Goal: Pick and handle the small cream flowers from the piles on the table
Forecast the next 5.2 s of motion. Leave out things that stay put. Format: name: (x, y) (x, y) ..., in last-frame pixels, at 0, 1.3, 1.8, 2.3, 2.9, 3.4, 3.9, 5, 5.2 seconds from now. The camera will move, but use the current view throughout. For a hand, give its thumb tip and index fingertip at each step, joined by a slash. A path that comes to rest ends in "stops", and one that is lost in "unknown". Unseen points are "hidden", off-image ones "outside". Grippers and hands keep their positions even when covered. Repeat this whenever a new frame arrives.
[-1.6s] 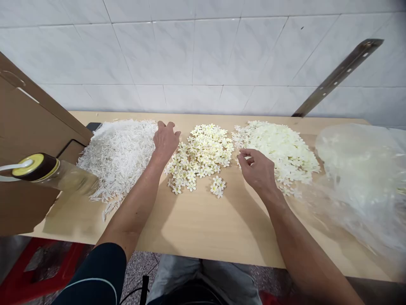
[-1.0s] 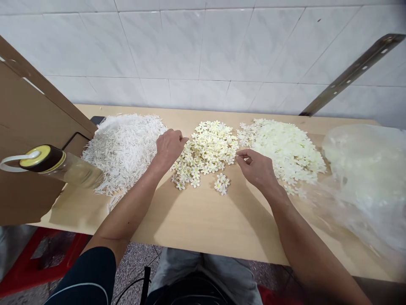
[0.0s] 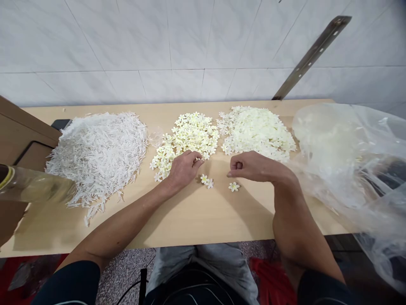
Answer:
small cream flower: (234, 186) (205, 155) (204, 158) (206, 154) (210, 155) (206, 158) (205, 158) (206, 150) (209, 156)
left hand: (201, 160)/(202, 159) (206, 153)/(203, 157) (207, 152)/(205, 156) (207, 150)/(204, 153) (211, 152)/(208, 155) (207, 151)/(205, 154) (207, 152)/(207, 151) (203, 151)/(203, 153) (204, 154)/(208, 155)
right hand: (227, 174)/(237, 175) (203, 156)/(203, 151) (205, 154)/(204, 152) (209, 155)/(207, 150) (211, 148)/(213, 151) (209, 156)/(209, 153) (206, 157)/(209, 158) (206, 154)/(207, 152) (212, 148)/(207, 152)

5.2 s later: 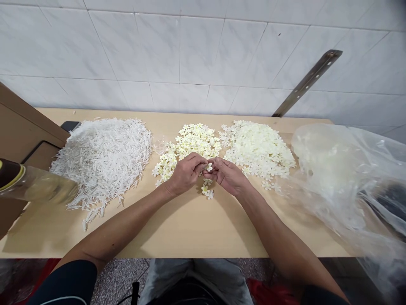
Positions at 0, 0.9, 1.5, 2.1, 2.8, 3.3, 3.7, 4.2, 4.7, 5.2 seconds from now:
left hand: (206, 164)/(209, 166) (208, 168)/(214, 167) (207, 168)/(212, 168) (204, 161)/(206, 156) (206, 160)/(206, 156) (208, 160)/(204, 164) stops
right hand: (214, 159)/(208, 162) (214, 167)/(210, 168) (208, 171)/(206, 169) (215, 164)/(211, 155) (213, 163)/(213, 161) (208, 167)/(207, 162) (208, 168)/(209, 166) (208, 162)/(207, 162) (205, 166)/(203, 169) (205, 165)/(207, 170)

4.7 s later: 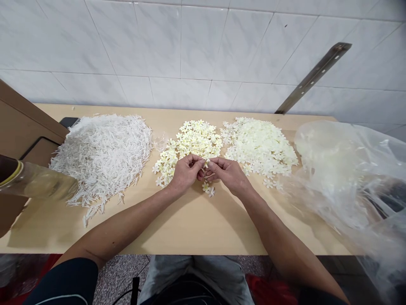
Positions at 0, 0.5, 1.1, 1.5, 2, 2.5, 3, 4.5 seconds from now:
right hand: (207, 163)/(204, 167) (207, 162)/(209, 167) (210, 162)/(208, 159) (211, 159)/(209, 164) (210, 162)/(210, 160) (210, 160)/(211, 164) (213, 159)/(208, 159) (214, 161)/(209, 159)

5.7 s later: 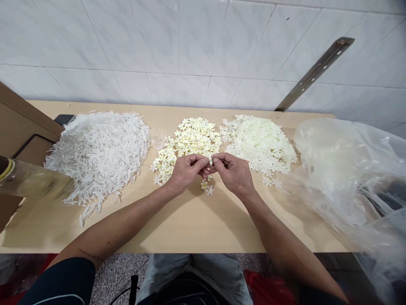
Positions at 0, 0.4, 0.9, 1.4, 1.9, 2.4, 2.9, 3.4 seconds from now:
left hand: (212, 158)/(211, 164) (212, 158)/(211, 164) (210, 156)/(209, 162) (208, 160)/(209, 164) (206, 158)/(206, 161) (205, 158)/(206, 161) (201, 155)/(202, 159) (201, 155)/(202, 158)

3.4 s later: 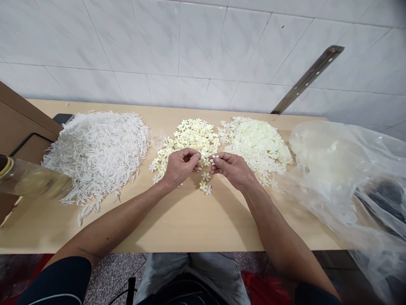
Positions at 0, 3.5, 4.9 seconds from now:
small cream flower: (214, 158) (251, 151) (208, 162)
left hand: (200, 155)/(201, 159) (203, 158)/(204, 163) (208, 161)/(206, 165)
right hand: (214, 159)/(212, 159) (255, 150)/(253, 157) (209, 161)/(208, 166)

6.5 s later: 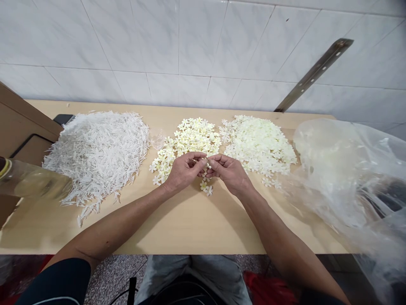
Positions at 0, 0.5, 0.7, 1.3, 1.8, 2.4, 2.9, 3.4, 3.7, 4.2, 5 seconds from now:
small cream flower: (208, 164) (205, 161) (206, 162) (207, 160) (217, 157) (220, 156) (217, 157) (209, 164) (208, 160) (208, 161) (206, 158)
left hand: (208, 160)/(207, 157) (205, 158)/(203, 162) (208, 160)/(204, 164) (206, 158)/(204, 162) (203, 154)/(201, 159) (203, 154)/(201, 159) (206, 157)/(204, 160) (209, 160)/(208, 162) (209, 159)/(205, 162) (210, 161)/(207, 168) (208, 156)/(208, 166)
right hand: (209, 160)/(208, 162) (204, 162)/(204, 162) (207, 160)/(207, 164) (204, 162)/(202, 162) (214, 158)/(212, 156) (216, 157)/(216, 156) (214, 158)/(214, 159) (210, 159)/(213, 166) (208, 162)/(206, 160) stops

